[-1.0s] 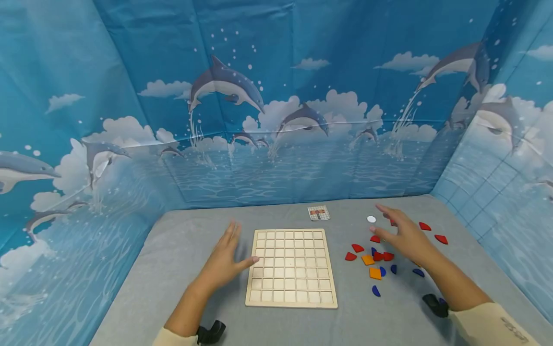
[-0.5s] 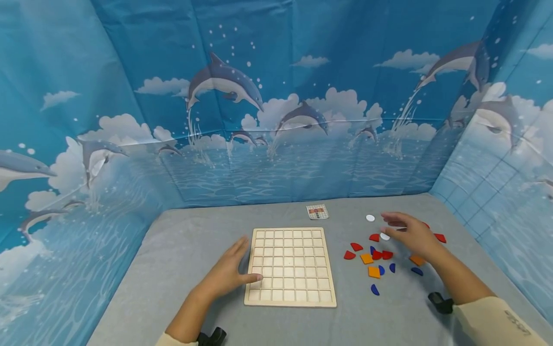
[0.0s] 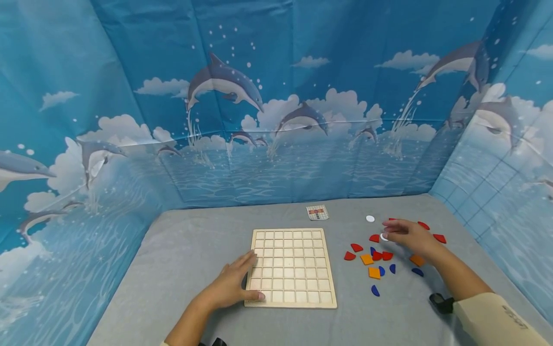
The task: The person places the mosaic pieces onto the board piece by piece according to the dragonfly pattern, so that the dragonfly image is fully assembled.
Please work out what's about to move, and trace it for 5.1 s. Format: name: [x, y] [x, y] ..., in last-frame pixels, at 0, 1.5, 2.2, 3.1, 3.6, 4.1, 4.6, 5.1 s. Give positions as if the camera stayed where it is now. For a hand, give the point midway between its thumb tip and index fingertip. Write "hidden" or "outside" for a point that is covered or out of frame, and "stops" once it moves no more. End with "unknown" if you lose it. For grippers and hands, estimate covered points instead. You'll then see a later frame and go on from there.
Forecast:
white round eye piece: [384, 237] [385, 236] [385, 235] [370, 223] [360, 221] [348, 221] [334, 224] [316, 228]
right hand: [390, 229] [393, 238] [393, 238] [376, 224] [366, 220] [354, 218] [342, 224] [324, 227]

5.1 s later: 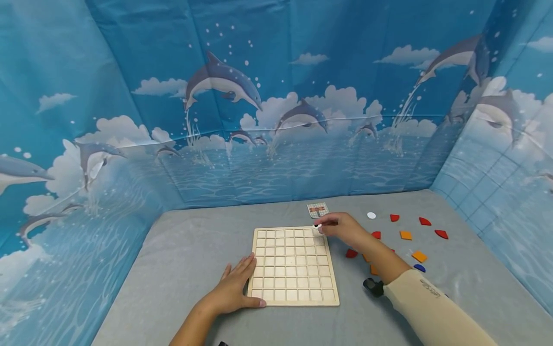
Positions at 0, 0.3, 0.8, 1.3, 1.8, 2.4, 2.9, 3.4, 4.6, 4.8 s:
white round eye piece: [317, 226] [308, 227] [294, 229] [283, 232] [280, 235] [279, 240] stops
right hand: [325, 225] [316, 227] [303, 228] [291, 233] [287, 236] [285, 240] [286, 241] [287, 239] [338, 199] [349, 198]

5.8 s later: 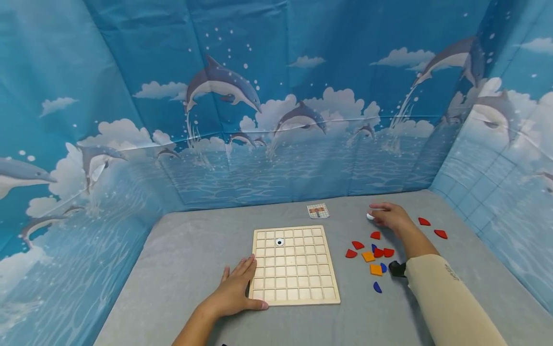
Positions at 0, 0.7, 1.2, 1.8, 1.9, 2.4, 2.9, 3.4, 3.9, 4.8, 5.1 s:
white round eye piece: [371, 217] [371, 215] [370, 216] [370, 217] [370, 217] [370, 216] [354, 212] [335, 215] [316, 222] [292, 234] [289, 238]
right hand: [380, 208] [378, 215] [378, 219] [378, 219] [378, 220] [377, 218] [362, 213] [341, 216] [324, 222] [301, 235] [298, 237]

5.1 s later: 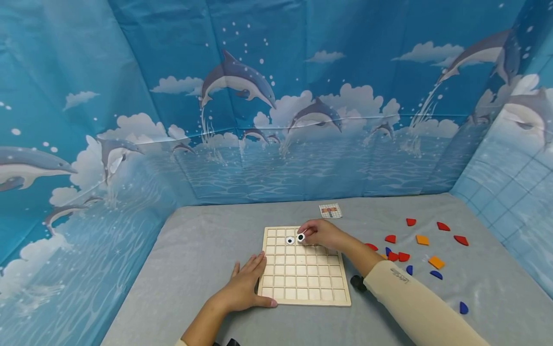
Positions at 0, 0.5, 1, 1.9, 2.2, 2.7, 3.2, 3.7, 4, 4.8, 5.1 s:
right hand: [309, 237] [308, 240] [307, 240] [324, 215] [338, 209] [354, 216] [363, 234] [368, 250] [369, 254] [370, 257] [372, 258]

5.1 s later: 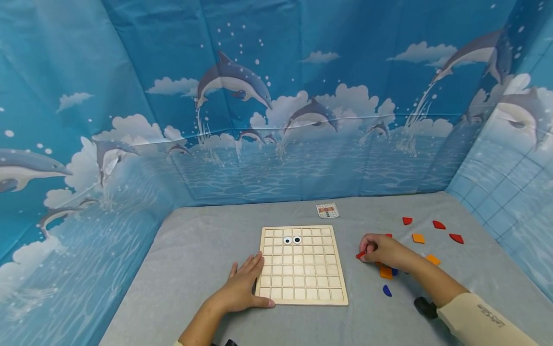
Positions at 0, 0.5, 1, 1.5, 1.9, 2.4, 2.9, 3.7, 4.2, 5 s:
red quarter-circle piece: [360, 255] [347, 250] [332, 245] [314, 243] [300, 245] [291, 248] stops
right hand: [369, 257] [355, 252] [339, 244] [322, 241] [309, 242] [302, 244] [300, 245] [298, 247] [297, 248] [297, 243]

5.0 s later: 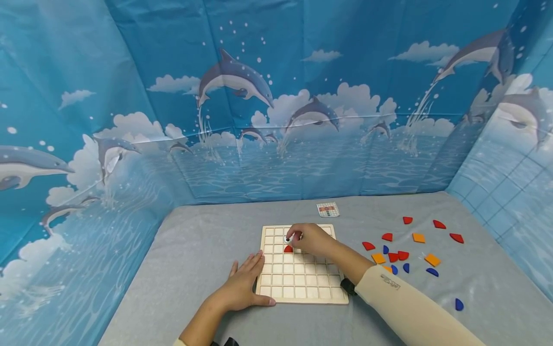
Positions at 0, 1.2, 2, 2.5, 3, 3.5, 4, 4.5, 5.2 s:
red quarter-circle piece: [368, 246] [368, 246] [368, 246] [367, 246] [367, 246] [369, 246] [373, 242] [367, 236] [328, 242]
right hand: [298, 242] [352, 224] [371, 240] [376, 244] [377, 247] [377, 249] [379, 246] [376, 237] [335, 238]

